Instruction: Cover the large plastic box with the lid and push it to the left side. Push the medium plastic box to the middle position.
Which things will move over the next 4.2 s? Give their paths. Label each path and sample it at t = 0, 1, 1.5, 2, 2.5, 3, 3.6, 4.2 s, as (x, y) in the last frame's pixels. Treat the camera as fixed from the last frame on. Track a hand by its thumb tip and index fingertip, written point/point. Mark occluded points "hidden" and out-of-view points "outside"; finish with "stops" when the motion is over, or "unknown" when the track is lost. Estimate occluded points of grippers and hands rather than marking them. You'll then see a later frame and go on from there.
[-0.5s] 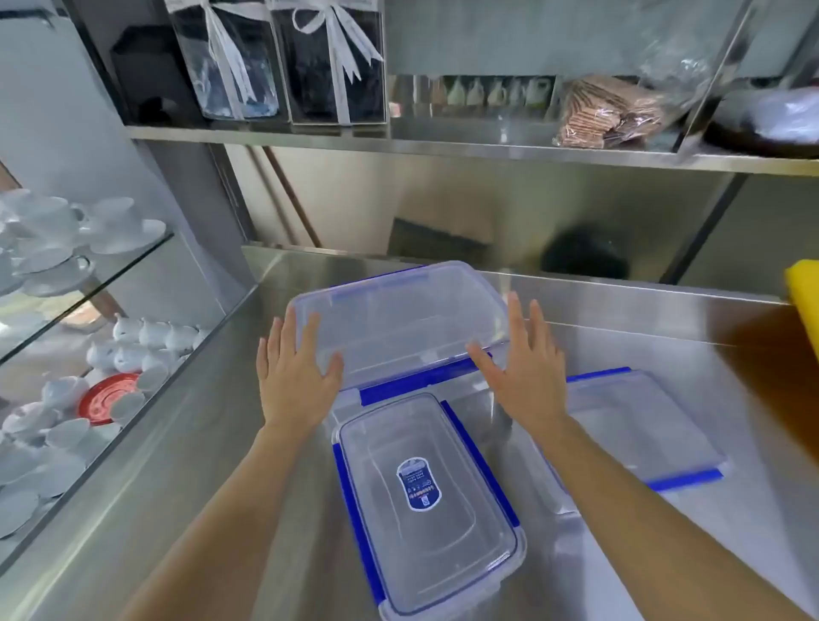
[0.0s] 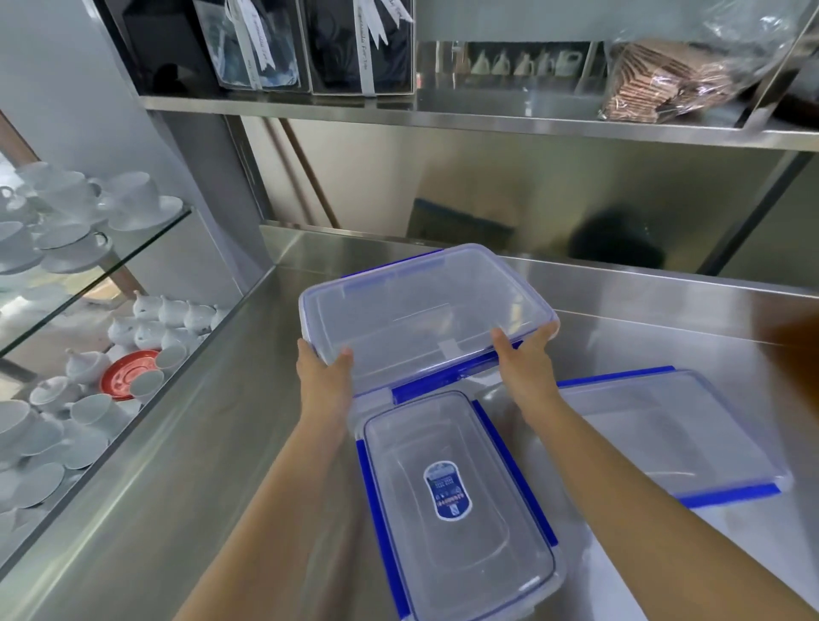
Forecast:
large clear plastic box with blue clips: (426, 323) (397, 342) (394, 329) (388, 329) stops
medium clear plastic box with blue label: (457, 506) (457, 506) (457, 506) (457, 506) (457, 506) outside (647, 559) (592, 412)
left hand: (351, 349)/(338, 340) (343, 329)/(305, 342) (314, 331)/(307, 352) (308, 329)/(282, 334) (442, 419)/(404, 420) (503, 479)/(454, 465) outside/(532, 453) (562, 471)/(535, 380)
right hand: (497, 329)/(553, 315) (437, 345)/(472, 318) (415, 349)/(468, 321) (425, 334)/(458, 321) (486, 431)/(504, 388) (558, 457)/(563, 442) (574, 477)/(607, 402) (563, 375)/(593, 345)

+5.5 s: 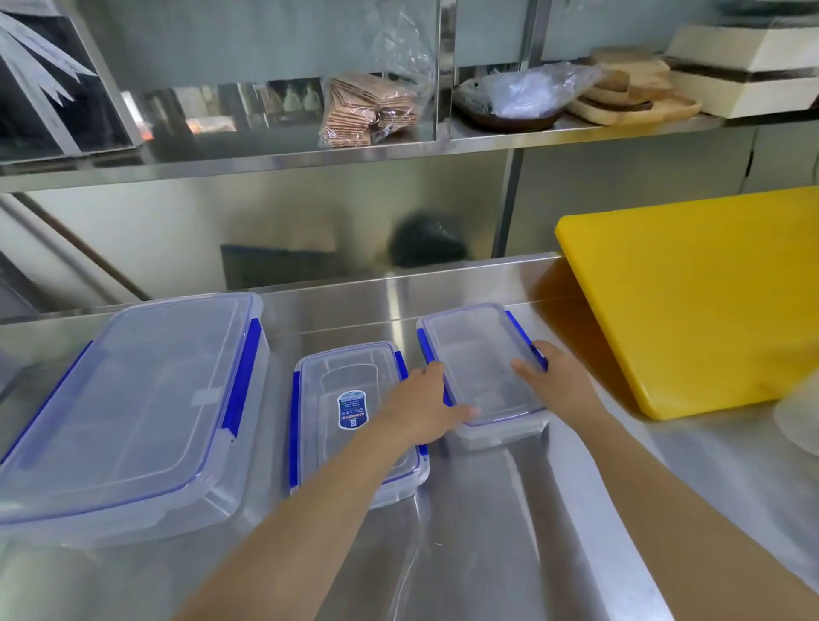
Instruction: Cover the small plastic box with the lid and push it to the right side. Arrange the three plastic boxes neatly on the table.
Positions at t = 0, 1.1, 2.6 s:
medium clear plastic box with blue label: (354, 420) (354, 420) (352, 350)
small clear plastic box with blue clips: (484, 369) (508, 326) (502, 330)
left hand: (480, 411)/(447, 371) (517, 384)/(479, 333) (339, 364)/(322, 347)
right hand: (513, 357)/(524, 352) (523, 368)/(541, 320) (360, 397)/(370, 339)

